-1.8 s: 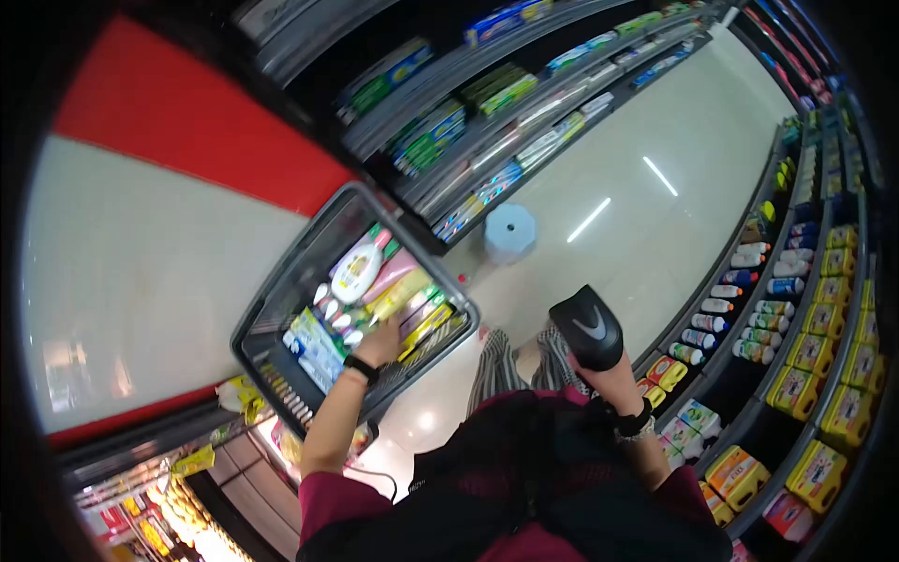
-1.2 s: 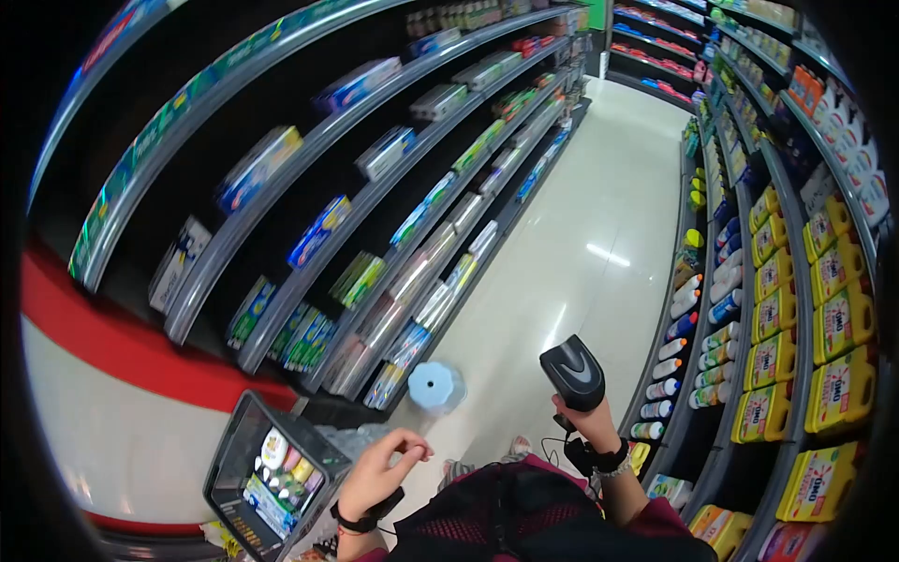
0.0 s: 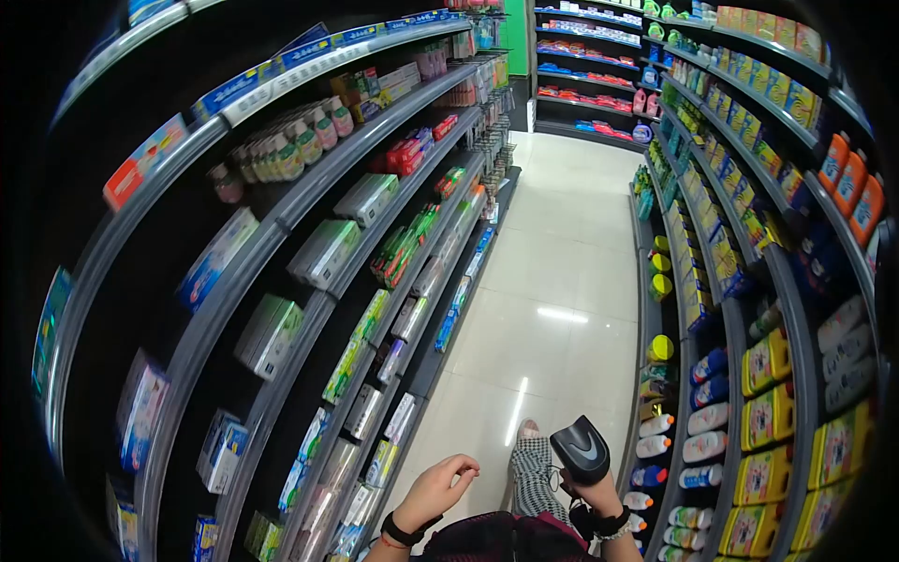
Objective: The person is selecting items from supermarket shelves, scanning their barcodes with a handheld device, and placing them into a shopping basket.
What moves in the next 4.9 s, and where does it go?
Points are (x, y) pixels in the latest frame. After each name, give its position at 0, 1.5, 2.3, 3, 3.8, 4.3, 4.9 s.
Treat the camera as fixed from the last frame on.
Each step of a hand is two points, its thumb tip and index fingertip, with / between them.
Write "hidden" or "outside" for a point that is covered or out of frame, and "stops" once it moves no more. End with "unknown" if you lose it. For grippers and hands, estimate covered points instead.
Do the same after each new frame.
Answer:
black handheld barcode scanner: (580, 450) (510, 120) (508, 99) (514, 101) (634, 182) (645, 252) (632, 444)
purple carton with green top: hidden (430, 65) (435, 64) (512, 105) (674, 220) (701, 271) (690, 445)
left hand: (473, 474)/(474, 470) (477, 121)/(474, 122) (456, 50)/(448, 39) (527, 73)/(510, 77) (698, 206)/(685, 215) (730, 261)/(712, 277) (719, 450)/(702, 461)
right hand: (560, 476)/(569, 459) (510, 126)/(504, 119) (517, 100)/(502, 98) (528, 105)/(517, 103) (631, 173)/(635, 185) (641, 238)/(648, 253) (639, 420)/(633, 451)

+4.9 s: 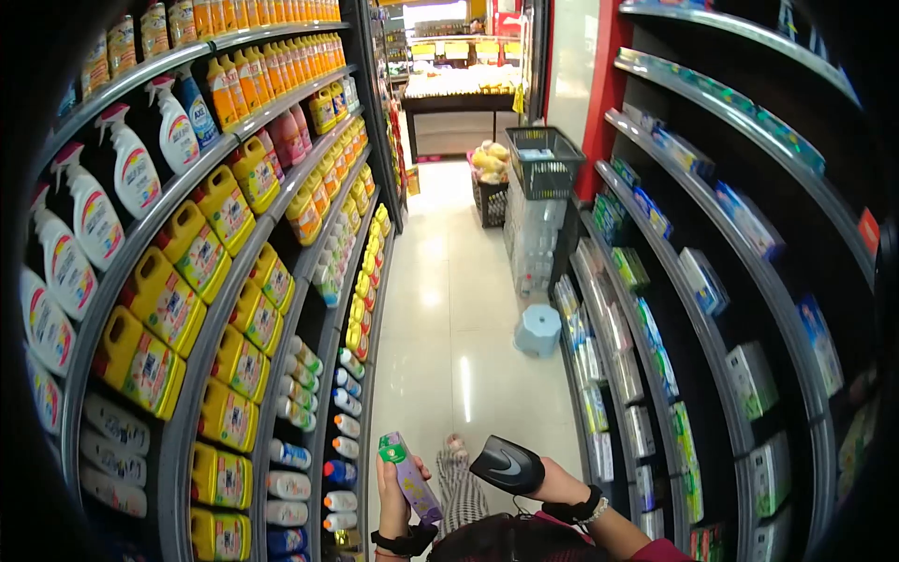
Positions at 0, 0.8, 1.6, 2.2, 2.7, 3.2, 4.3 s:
black handheld barcode scanner: (507, 465) (477, 242) (533, 169) (538, 152) (544, 151) (544, 149) (563, 172)
purple carton with green top: (410, 478) (378, 280) (496, 149) (552, 144) (549, 179) (548, 159) hidden
left hand: (388, 461)/(402, 455) (376, 257)/(366, 258) (503, 136)/(496, 134) (549, 133)/(557, 127) (545, 169)/(557, 169) (545, 145)/(553, 147) (551, 157)/(555, 162)
right hand: (507, 490)/(501, 459) (469, 253)/(475, 239) (521, 171)/(535, 168) (532, 152)/(543, 153) (538, 148)/(549, 152) (537, 148)/(547, 150) (554, 167)/(562, 173)

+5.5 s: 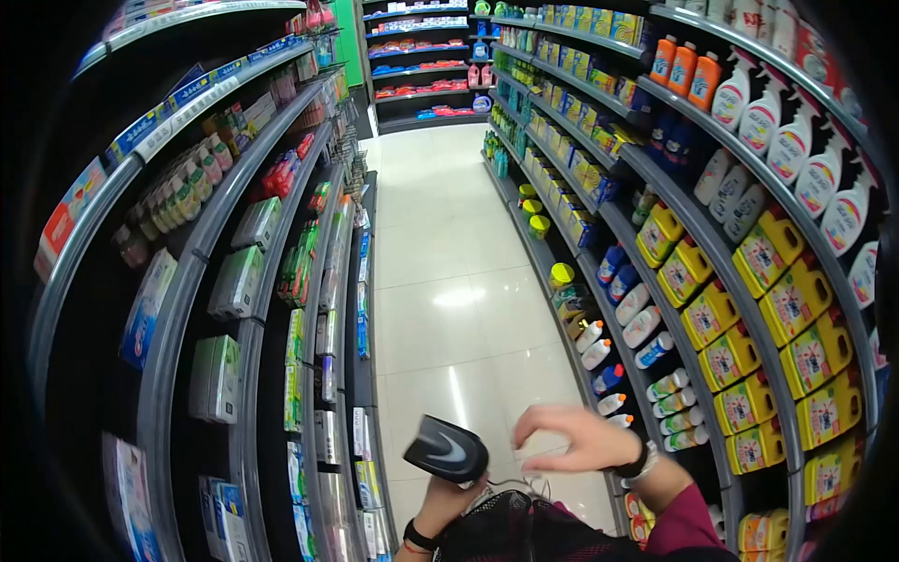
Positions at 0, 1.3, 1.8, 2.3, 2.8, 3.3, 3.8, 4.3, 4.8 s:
black handheld barcode scanner: (447, 451) (395, 169) (430, 122) (463, 99) (503, 84) (514, 79) (513, 73) (509, 78) (504, 96)
light green squeeze tube: hidden hidden (538, 41) (538, 41) (538, 41) (538, 41) (525, 39) (532, 63) (524, 101)
left hand: (482, 475)/(477, 461) (420, 180)/(419, 176) (443, 127)/(441, 126) (466, 107)/(469, 105) (496, 82)/(501, 81) (536, 43)/(532, 33) (519, 37)/(528, 39) (527, 57)/(530, 67) (519, 94)/(520, 103)
right hand: (523, 466)/(531, 447) (478, 61)/(478, 66) (466, 59)/(470, 62) (460, 96)/(461, 95) (496, 86)/(502, 81) (507, 78)/(515, 79) (507, 71)/(515, 75) (504, 76)/(512, 78) (499, 93)/(503, 97)

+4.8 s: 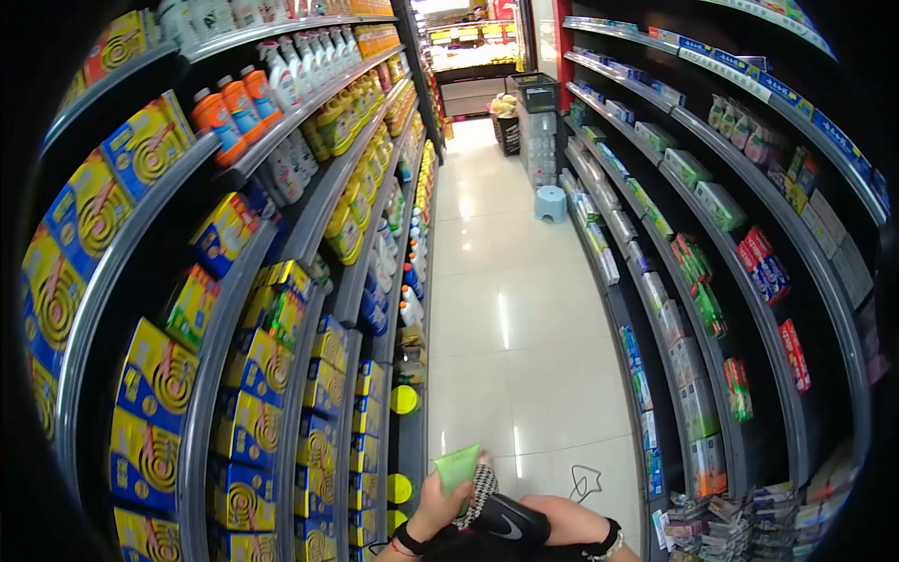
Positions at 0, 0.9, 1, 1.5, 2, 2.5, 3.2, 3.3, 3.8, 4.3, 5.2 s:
black handheld barcode scanner: (508, 521) (462, 257) (461, 241) (494, 149) (527, 139) (511, 98) (511, 79) (515, 77) (528, 78) (534, 77) (540, 80)
light green squeeze tube: (457, 472) (408, 249) (406, 235) (456, 133) (499, 123) (481, 101) (480, 73) (484, 66) (512, 65) (529, 59) (552, 88)
left hand: (469, 481)/(470, 478) (413, 248)/(416, 254) (413, 232)/(415, 239) (463, 136)/(462, 139) (503, 126)/(502, 126) (485, 102)/(483, 105) (484, 74)/(481, 79) (488, 68)/(485, 73) (513, 68)/(513, 70) (529, 61)/(530, 64) (553, 88)/(554, 92)
right hand: (522, 535)/(512, 518) (465, 264)/(459, 253) (465, 246)/(459, 238) (495, 152)/(494, 151) (524, 140)/(525, 140) (509, 99)/(509, 99) (509, 80)/(511, 79) (513, 78)/(515, 76) (523, 77)/(528, 78) (530, 77)/(535, 78) (535, 79)/(540, 81)

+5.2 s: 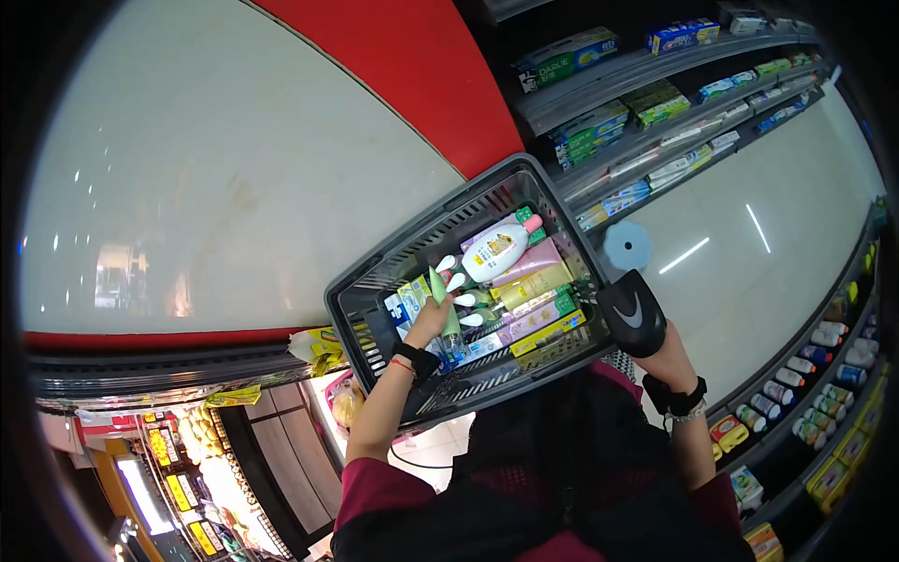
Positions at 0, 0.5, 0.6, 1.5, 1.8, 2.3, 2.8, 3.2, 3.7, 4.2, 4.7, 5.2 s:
black handheld barcode scanner: (631, 313) (624, 311) (618, 306) (784, 283) (837, 306) (856, 271) (863, 167) hidden hidden hidden hidden hidden
light green squeeze tube: (442, 301) (444, 301) (489, 344) stops
left hand: (451, 295)/(440, 298) (441, 299)/(430, 282) (455, 334)/(456, 313) (796, 307)/(795, 301) (855, 304)/(853, 304) (873, 237)/(871, 240) unknown
right hand: (619, 345)/(620, 317) (614, 345)/(617, 318) (617, 343)/(618, 315) (782, 309)/(780, 285) (833, 322)/(835, 304) (855, 278)/(853, 271) (865, 173)/(862, 168) unknown

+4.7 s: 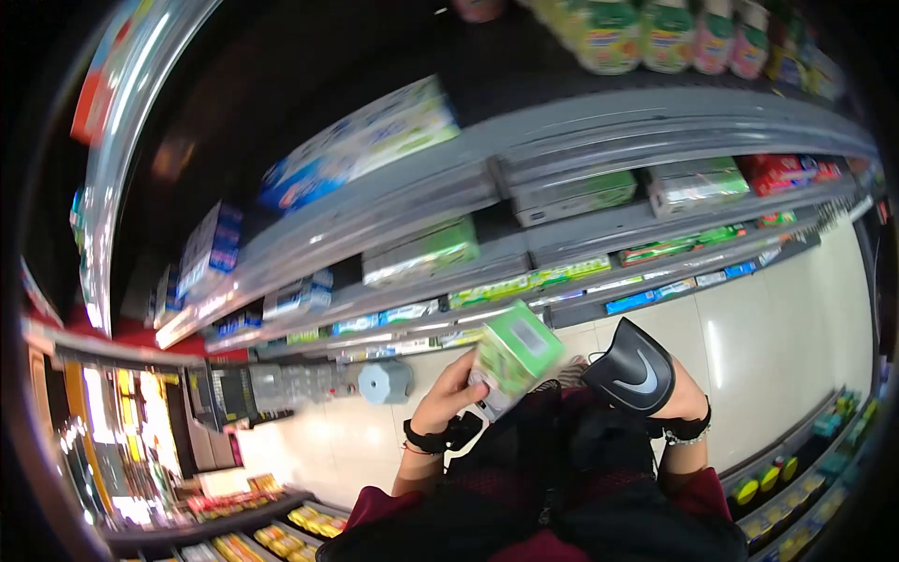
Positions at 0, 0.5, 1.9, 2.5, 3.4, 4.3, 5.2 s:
black handheld barcode scanner: (631, 368) (402, 480) (253, 475) (225, 422) (218, 435) outside (543, 487)
green and silver toothpaste box: (511, 360) (336, 476) (238, 467) (201, 412) (172, 413) hidden hidden
left hand: (485, 388)/(497, 352) (326, 492)/(342, 474) (238, 472)/(245, 464) (203, 419)/(199, 419) (183, 416)/(186, 412) (284, 531)/(298, 529) (424, 414)/(435, 401)
right hand: (621, 412)/(612, 362) (404, 512)/(395, 481) (255, 477)/(250, 473) (230, 436)/(225, 428) (220, 450)/(220, 432) outside (515, 497)/(544, 480)

